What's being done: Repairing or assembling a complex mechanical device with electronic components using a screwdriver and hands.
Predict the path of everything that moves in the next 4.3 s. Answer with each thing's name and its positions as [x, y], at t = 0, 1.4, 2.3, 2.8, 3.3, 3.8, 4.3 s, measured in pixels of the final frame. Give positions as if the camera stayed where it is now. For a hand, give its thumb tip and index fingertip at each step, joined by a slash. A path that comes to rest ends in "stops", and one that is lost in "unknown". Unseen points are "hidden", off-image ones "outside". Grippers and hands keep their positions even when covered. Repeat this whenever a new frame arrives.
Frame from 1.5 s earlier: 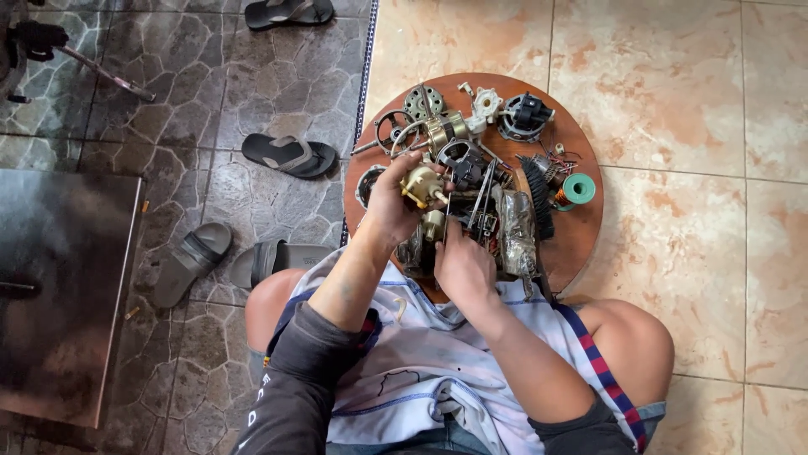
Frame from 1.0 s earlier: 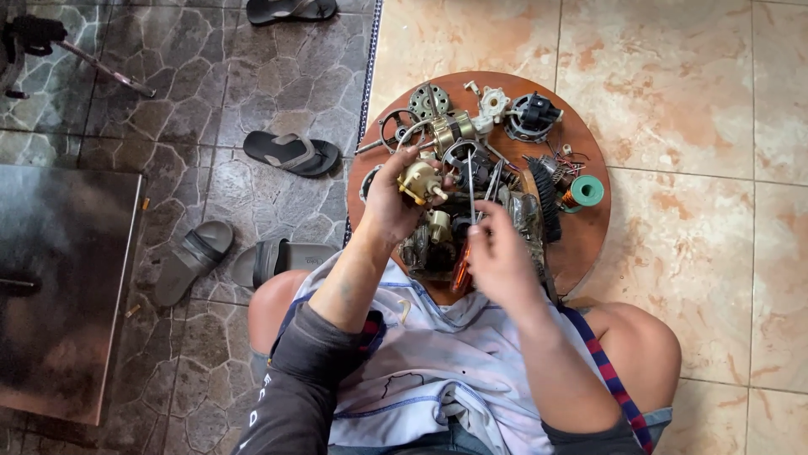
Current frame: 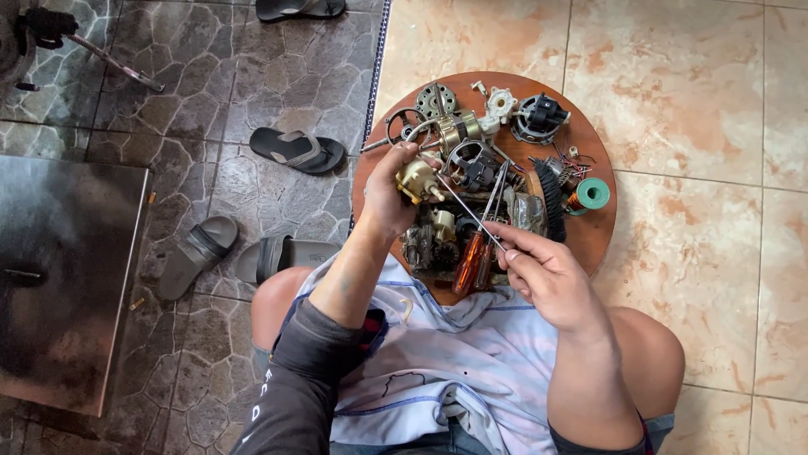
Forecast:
cream plastic gearbox: [418, 181] [413, 177] [415, 179] [422, 173] [418, 174] [409, 169] [393, 161]
long screwdriver with clear and red handle: [497, 243] [476, 248] [458, 246] [469, 236] [489, 247] [480, 248] [485, 238]
left hand: [414, 146]/[417, 153] [408, 156]/[418, 158] [411, 153]/[421, 164] [410, 149]/[420, 156] [408, 152]/[422, 156] [398, 146]/[411, 149] [382, 140]/[393, 142]
right hand: [510, 255]/[489, 227] [483, 255]/[460, 236] [468, 271]/[457, 242] [475, 257]/[465, 227] [510, 249]/[469, 223] [490, 246]/[465, 223] [494, 243]/[473, 229]

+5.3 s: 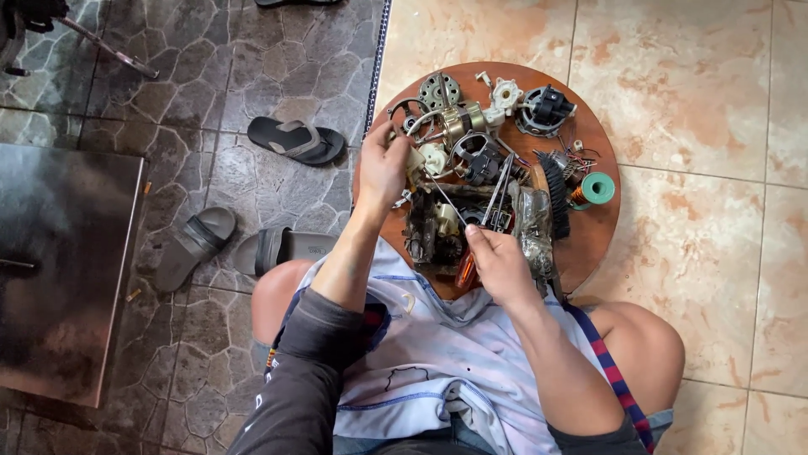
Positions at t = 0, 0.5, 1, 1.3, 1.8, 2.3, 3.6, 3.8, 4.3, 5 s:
long screwdriver with clear and red handle: [466, 226] [478, 239] [471, 229] [467, 228] [454, 224] [484, 241] [466, 225] [466, 227] [488, 239] [477, 231]
left hand: [411, 148]/[418, 154] [395, 138]/[409, 144] [411, 151]/[422, 153] [410, 149]/[420, 154] [412, 144]/[418, 159] [401, 141]/[416, 148] [409, 148]/[411, 157] [407, 147]/[410, 158] [392, 145]/[394, 147] [404, 147]/[415, 157]
right hand: [474, 226]/[476, 264] [485, 232]/[473, 247] [474, 223]/[481, 257] [475, 227]/[468, 262] [461, 227]/[475, 254] [509, 247]/[487, 224] [466, 225]/[466, 263] [465, 232]/[478, 260] [499, 223]/[467, 221] [479, 239]/[465, 227]

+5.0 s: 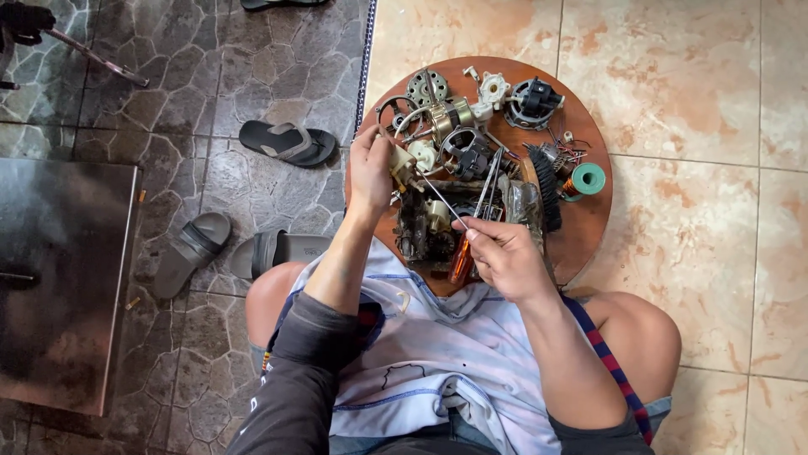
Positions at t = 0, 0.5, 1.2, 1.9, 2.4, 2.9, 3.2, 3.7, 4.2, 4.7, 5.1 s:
cream plastic gearbox: [400, 164] [391, 169] [390, 163] [402, 166] [407, 163] [408, 162] [416, 167] [443, 185] [456, 186] [458, 204] [459, 205]
long screwdriver with clear and red handle: [463, 225] [437, 223] [447, 228] [446, 215] [492, 201] [450, 204] [452, 215] [452, 215] [452, 215] hidden hidden
left hand: [393, 144]/[404, 153] [385, 139]/[391, 152] [378, 142]/[387, 143] [391, 139]/[410, 145] [401, 135]/[414, 140] [401, 123]/[411, 136] [413, 128]/[422, 140] [442, 145]/[449, 154] [440, 149]/[462, 169] [456, 169]/[454, 163] [461, 167]/[456, 163]
right hand: [472, 234]/[457, 222] [463, 241]/[454, 223] [486, 229]/[460, 216] [491, 240]/[472, 219] [509, 236]/[502, 193] [440, 248]/[446, 218] [449, 254]/[447, 233] [524, 228]/[534, 230] [541, 222]/[546, 229] [513, 216]/[517, 213] [487, 231]/[485, 226]

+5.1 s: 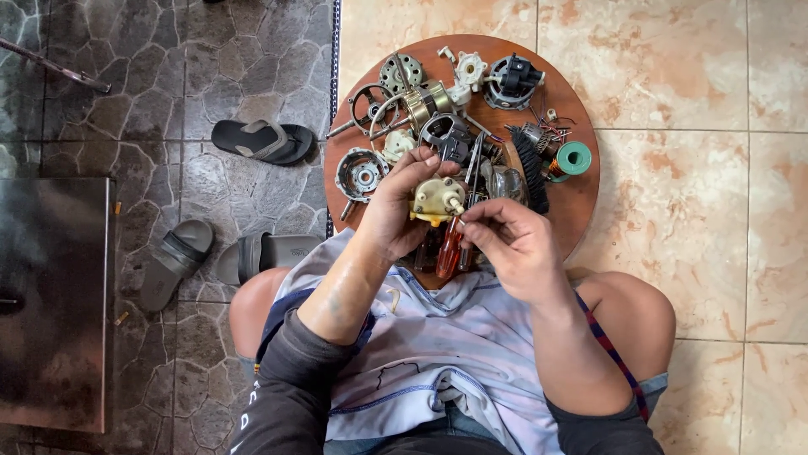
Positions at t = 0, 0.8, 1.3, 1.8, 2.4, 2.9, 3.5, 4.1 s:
cream plastic gearbox: [438, 200] [442, 195] [441, 194] [440, 193] [406, 174] [378, 156] [398, 166] [400, 167]
long screwdriver with clear and red handle: hidden hidden hidden hidden [425, 222] [444, 217] [509, 241] [503, 236]
left hand: [436, 159]/[432, 154] [434, 156]/[428, 156] [435, 155]/[429, 155] [437, 154]/[437, 161] [398, 129]/[417, 141] [362, 121]/[379, 130] [391, 127]/[389, 134] [395, 127]/[392, 135]
right hand: [467, 226]/[466, 221] [464, 207]/[470, 202] [463, 208]/[470, 202] [459, 209]/[471, 195] [421, 275]/[419, 251] [445, 228]/[448, 213] [556, 242]/[560, 236] [546, 241]/[553, 237]

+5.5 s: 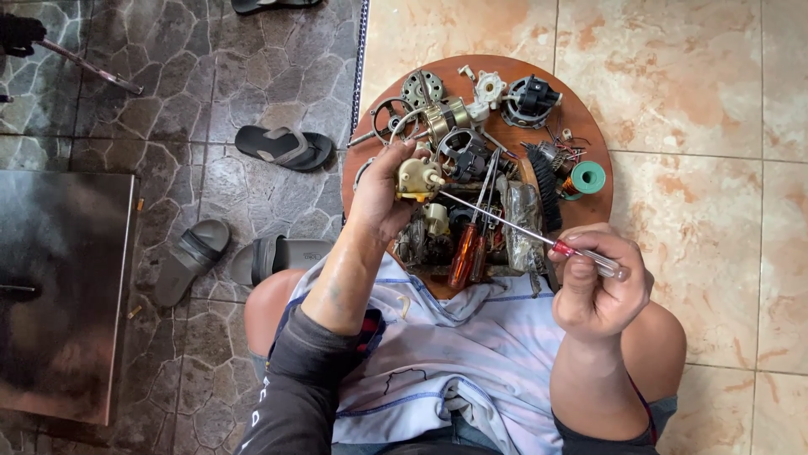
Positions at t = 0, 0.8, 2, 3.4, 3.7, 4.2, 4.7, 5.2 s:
cream plastic gearbox: [418, 178] [418, 179] [399, 170] [409, 171] [412, 181] [407, 177] stops
long screwdriver with clear and red handle: [535, 236] [533, 234] [488, 221] [479, 225] [492, 224] [512, 238] [512, 239] [514, 225]
left hand: [414, 141]/[409, 148] [412, 142]/[409, 148] [406, 148]/[390, 141] [438, 162]/[414, 149] [413, 144]/[402, 141] [406, 134]/[399, 143] [414, 135]/[405, 145] [408, 136]/[398, 146]
right hand: [578, 259]/[570, 246] [575, 254]/[569, 244] [498, 233]/[497, 234] [487, 234]/[491, 233] [500, 239]/[504, 235] [529, 251]/[532, 250] [525, 256]/[529, 253] [524, 233]/[517, 226]

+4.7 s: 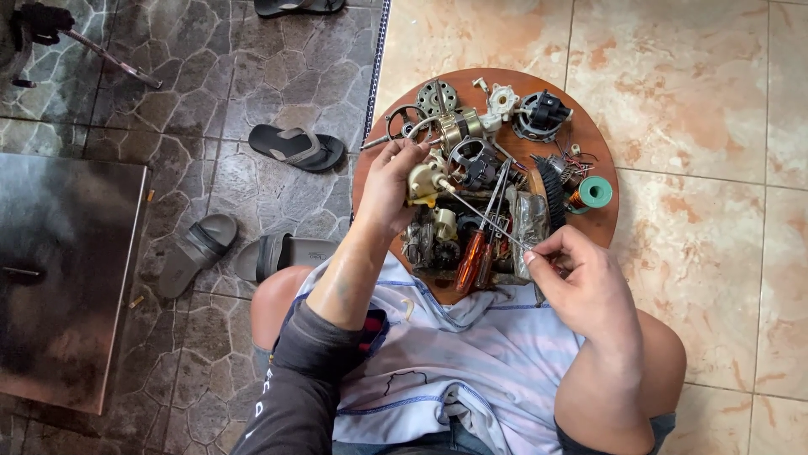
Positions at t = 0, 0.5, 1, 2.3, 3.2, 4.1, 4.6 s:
cream plastic gearbox: [427, 181] [424, 177] [417, 173] [422, 182] [432, 208] [432, 204] [430, 199]
long screwdriver with clear and red handle: [521, 245] [525, 231] [529, 228] [495, 231] [490, 223] [497, 215] [496, 213]
left hand: [433, 139]/[422, 148] [425, 139]/[415, 149] [416, 134]/[406, 144] [421, 161]/[412, 149] [446, 195]/[434, 187] [444, 194]/[430, 186] [443, 191]/[428, 184]
right hand: [534, 262]/[537, 260] [534, 239]/[528, 231] [533, 236]/[535, 228] [506, 239]/[509, 264] [489, 229]/[506, 239] [495, 221]/[510, 231] [494, 222]/[512, 228]

